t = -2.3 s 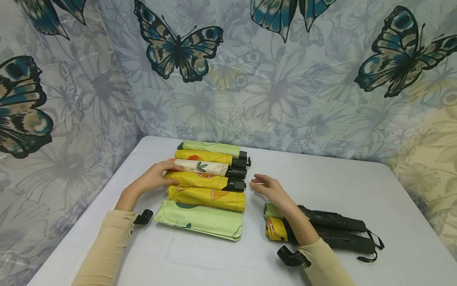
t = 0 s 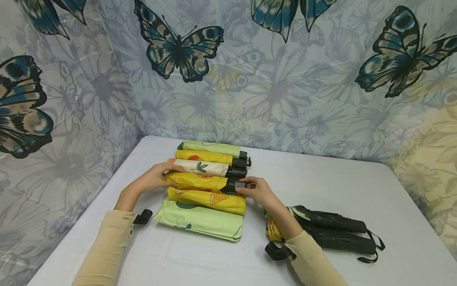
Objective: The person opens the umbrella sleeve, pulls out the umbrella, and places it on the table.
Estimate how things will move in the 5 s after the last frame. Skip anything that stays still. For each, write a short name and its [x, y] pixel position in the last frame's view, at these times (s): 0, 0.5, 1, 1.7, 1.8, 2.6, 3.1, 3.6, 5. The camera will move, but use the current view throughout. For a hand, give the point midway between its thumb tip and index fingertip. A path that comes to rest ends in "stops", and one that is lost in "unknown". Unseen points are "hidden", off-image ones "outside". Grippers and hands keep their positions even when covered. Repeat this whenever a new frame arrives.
black and green folded umbrella: [234, 187] [235, 185] [238, 184] [241, 182] [243, 182] [249, 184] [257, 184] [268, 187] hidden
right hand: [244, 186] [249, 183] [259, 181] [271, 179] [272, 179] [284, 178] [298, 177] [314, 179] unknown

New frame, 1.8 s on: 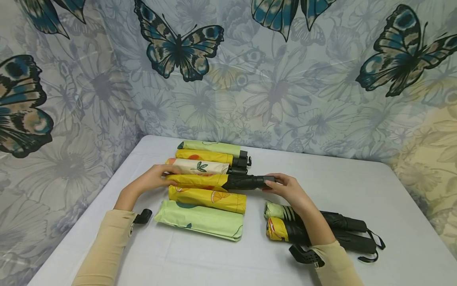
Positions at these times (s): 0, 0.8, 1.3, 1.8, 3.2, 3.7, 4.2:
black and green folded umbrella: [243, 182] [249, 183] [258, 184] [268, 186] hidden hidden hidden
right hand: [272, 178] [285, 178] [298, 176] [315, 179] unknown

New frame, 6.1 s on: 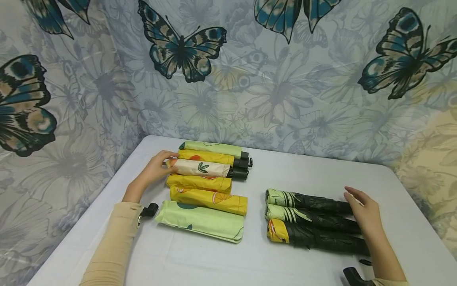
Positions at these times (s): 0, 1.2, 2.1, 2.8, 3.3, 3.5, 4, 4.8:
right hand: [355, 190] [275, 167] [253, 172] [254, 176] [250, 176] [250, 176] [250, 173] [251, 171]

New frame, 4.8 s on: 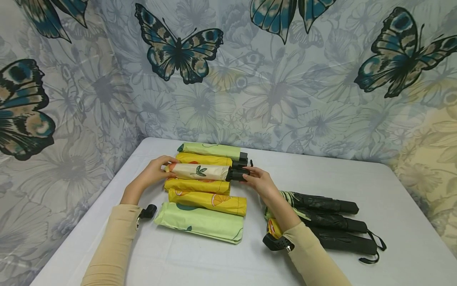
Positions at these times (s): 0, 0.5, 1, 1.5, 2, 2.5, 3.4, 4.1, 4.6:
black and green folded umbrella: [239, 174] [240, 174] [243, 173] [246, 173] [249, 173] [253, 173] [262, 173] [274, 176] [285, 176]
right hand: [250, 171] [253, 172] [258, 170] [265, 169] [274, 168] [283, 167] [304, 165] [325, 167] [338, 170]

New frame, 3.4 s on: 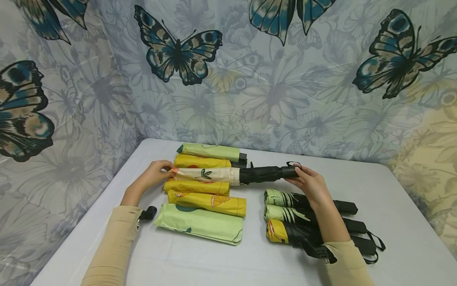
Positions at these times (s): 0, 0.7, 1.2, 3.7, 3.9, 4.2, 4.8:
black and green folded umbrella: [261, 174] [273, 177] [284, 177] [309, 188] stops
right hand: [303, 165] [324, 167] [337, 170] [357, 186] [361, 190] [361, 190] [356, 185]

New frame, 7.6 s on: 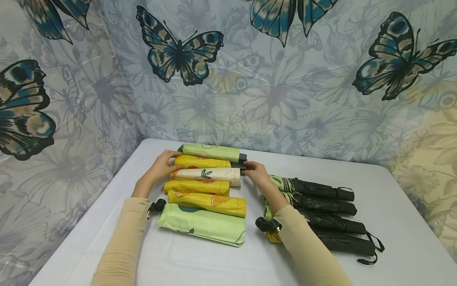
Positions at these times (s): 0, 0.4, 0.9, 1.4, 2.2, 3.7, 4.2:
right hand: [249, 167] [248, 169] [247, 171] [247, 170] [250, 166] [262, 162] [270, 162]

